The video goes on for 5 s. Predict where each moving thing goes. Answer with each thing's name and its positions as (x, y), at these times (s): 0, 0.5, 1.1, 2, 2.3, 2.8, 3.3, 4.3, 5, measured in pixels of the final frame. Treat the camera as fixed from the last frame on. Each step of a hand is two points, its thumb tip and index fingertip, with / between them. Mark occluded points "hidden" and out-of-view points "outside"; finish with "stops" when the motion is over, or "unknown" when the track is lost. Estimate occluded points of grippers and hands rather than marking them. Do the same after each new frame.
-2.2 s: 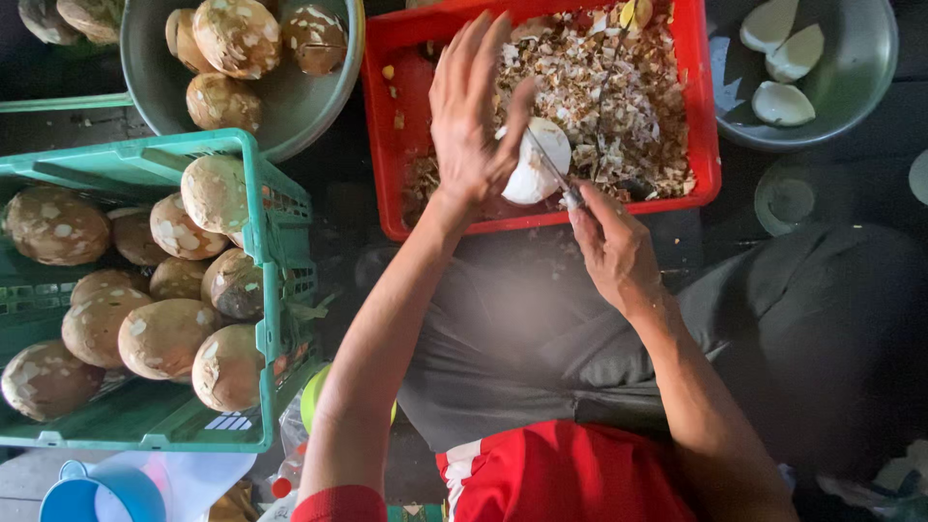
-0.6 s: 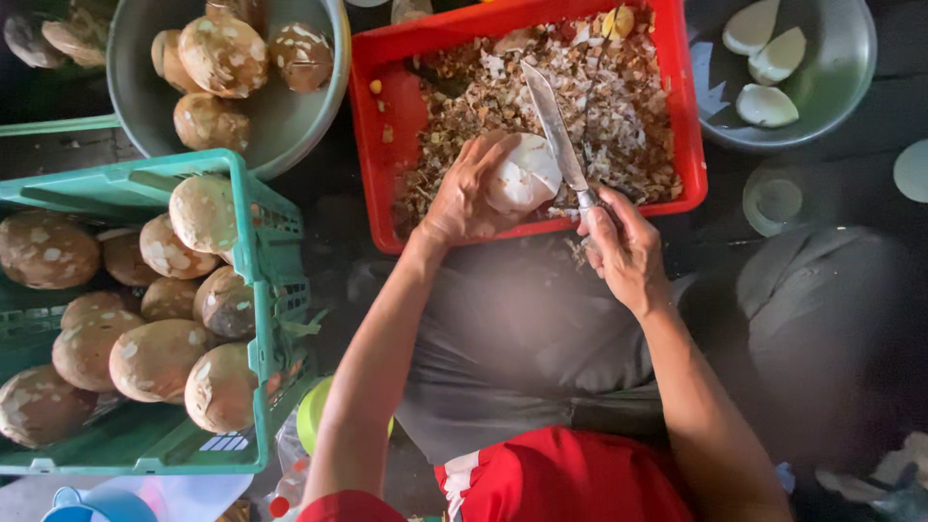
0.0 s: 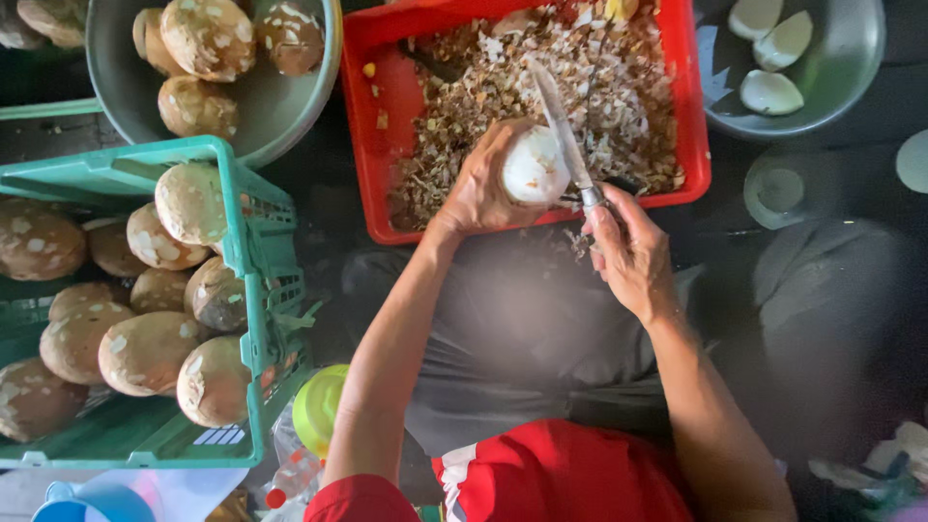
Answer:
knife: (568, 146) (543, 159) (551, 198) (545, 202) (544, 203) (613, 90) (607, 131) stops
left hand: (547, 208)/(532, 122) (516, 139)/(469, 65) (632, 98)/(626, 21) (535, 153)/(480, 135) (516, 162)/(490, 139) (530, 187)/(482, 115) (517, 182)/(498, 131) (448, 167)/(433, 145) (500, 162)/(491, 126)
right hand: (597, 212)/(589, 192) (575, 219)/(576, 194) (563, 227)/(569, 203) (557, 244)/(561, 239) (569, 228)/(555, 215) (644, 140)/(634, 134) (532, 180)/(533, 118) (594, 129)/(591, 115) (549, 152)/(552, 104)

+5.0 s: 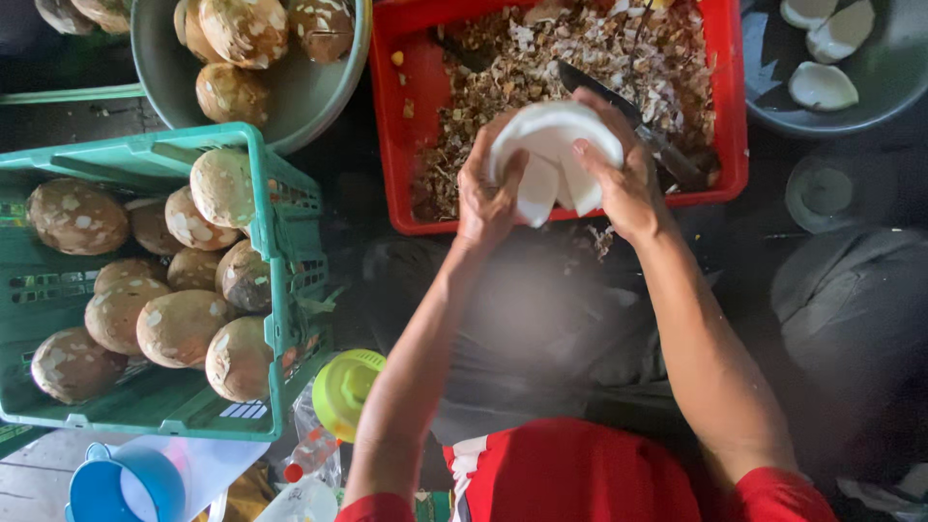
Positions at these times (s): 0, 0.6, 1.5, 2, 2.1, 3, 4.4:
peeled white coconut: (554, 157) (568, 164) (443, 121) (328, 106) (327, 107) (759, 53) hidden
light brown coconut with white patches: (241, 25) (241, 25) (241, 25) (241, 25) (241, 25) (269, 39) (303, 66)
left hand: (525, 155)/(517, 117) (453, 138)/(445, 108) (447, 171)/(429, 146) (517, 202)/(496, 183) (538, 208)/(518, 198) (332, 77)/(245, 4) (352, 43)/(290, 6)
right hand: (576, 146)/(582, 96) (573, 164)/(565, 146) (459, 113)/(444, 69) (354, 100)/(335, 84) (356, 100)/(345, 92) (709, 80)/(721, 53) (768, 172)/(772, 152)

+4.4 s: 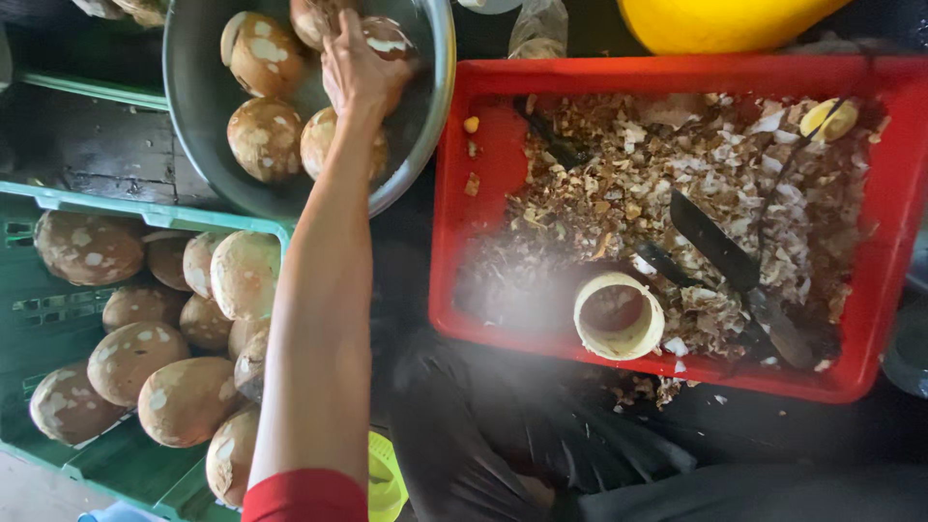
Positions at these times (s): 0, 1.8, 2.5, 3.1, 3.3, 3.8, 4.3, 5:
knife: (740, 276) (740, 276) (740, 276) (718, 236) (711, 227) (730, 202) (619, 340) (667, 281)
dark brown coconut with white patches: (380, 51) (341, 30) (391, 65) (624, 281) (619, 290) (595, 270) (609, 265) (604, 265)
left hand: (416, 59)/(351, 6) (410, 55)/outside (440, 30)/outside (653, 307)/(629, 233) (643, 313)/(593, 216) (595, 292)/(573, 199) (638, 300)/(596, 199) (629, 303)/(593, 208)
right hand: (860, 281)/(871, 257) (373, 88)/outside (646, 145)/(662, 66) (712, 259)/(758, 221) (711, 254)/(741, 218) (721, 214)/(755, 191) (647, 329)/(675, 313) (703, 289)/(727, 285)

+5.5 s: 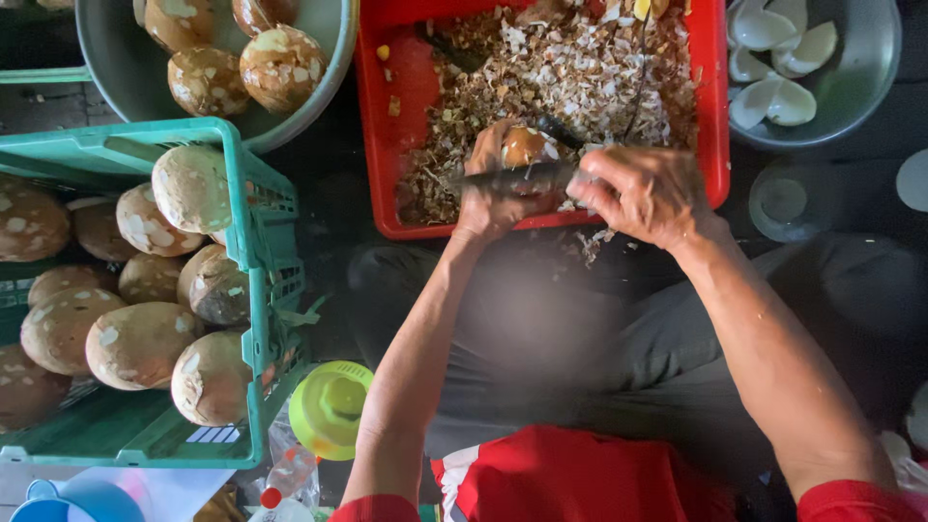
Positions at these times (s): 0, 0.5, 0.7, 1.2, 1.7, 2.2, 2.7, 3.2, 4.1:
knife: (536, 177) (595, 118) (583, 122) (544, 184) (639, 116) (595, 123) (550, 175) (547, 167) (610, 85)
left hand: (556, 198)/(509, 124) (557, 223)/(494, 119) (555, 210)/(512, 125) (545, 195)/(508, 136) (559, 178)/(517, 132) (553, 205)/(502, 126) (560, 199)/(513, 120) (565, 189)/(519, 123) (563, 190)/(506, 118)
right hand: (585, 173)/(599, 168) (623, 153)/(633, 157) (619, 162)/(631, 161) (576, 202)/(596, 193) (623, 151)/(618, 176) (610, 164)/(617, 188) (582, 198)/(599, 193) (578, 198)/(598, 189) (640, 132)/(650, 138)

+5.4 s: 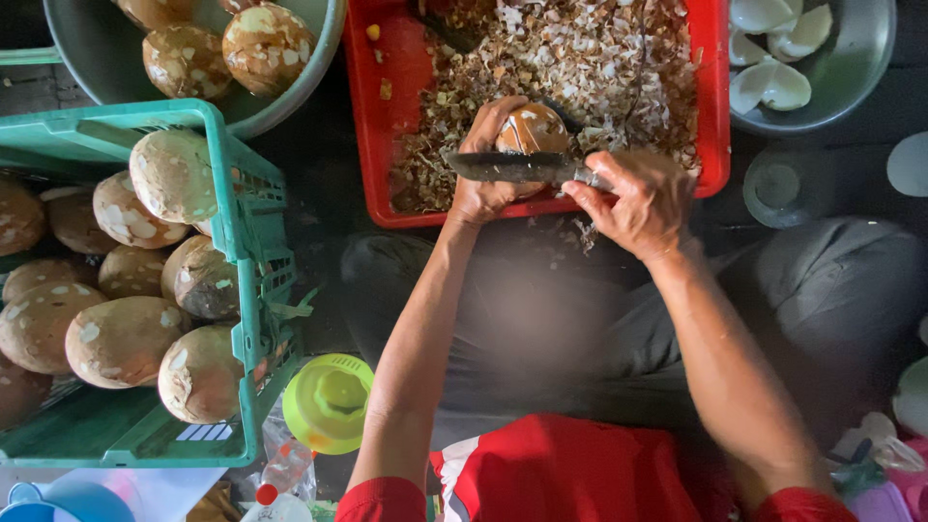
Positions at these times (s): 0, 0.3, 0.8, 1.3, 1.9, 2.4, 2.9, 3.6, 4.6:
knife: (534, 168) (541, 162) (665, 54) (532, 163) (530, 159) (529, 155) (537, 143) (534, 151) (544, 152)
left hand: (549, 173)/(523, 101) (556, 177)/(530, 100) (553, 185)/(517, 109) (555, 191)/(515, 108) (543, 185)/(504, 110) (551, 186)/(510, 106) (555, 171)/(515, 101) (551, 183)/(514, 116) (545, 189)/(504, 119)
right hand: (566, 182)/(595, 166) (576, 173)/(604, 148) (688, 96)/(697, 126) (566, 196)/(588, 191) (634, 117)/(639, 131) (562, 183)/(586, 183) (571, 169)/(590, 163) (568, 181)/(589, 183) (578, 177)/(598, 182)

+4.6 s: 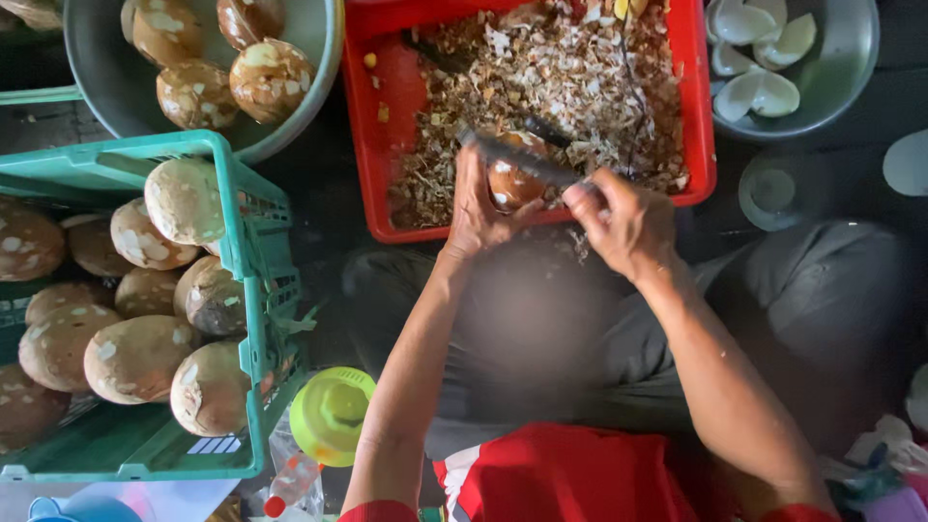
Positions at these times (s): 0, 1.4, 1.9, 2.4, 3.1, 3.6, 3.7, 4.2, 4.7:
knife: (536, 165) (527, 176) (533, 174) (587, 119) (569, 126) (569, 118) (564, 133) (529, 184) (566, 137)
left hand: (540, 201)/(497, 136) (554, 203)/(490, 127) (550, 196)/(503, 135) (538, 196)/(493, 113) (548, 209)/(464, 139) (532, 215)/(472, 127) (547, 212)/(452, 133) (534, 195)/(484, 134) (543, 196)/(497, 133)
right hand: (570, 188)/(591, 192) (568, 191)/(594, 192) (569, 193)/(594, 186) (612, 149)/(617, 158) (594, 156)/(597, 170) (596, 156)/(600, 175) (592, 160)/(600, 176) (563, 196)/(590, 187) (593, 165)/(617, 166)

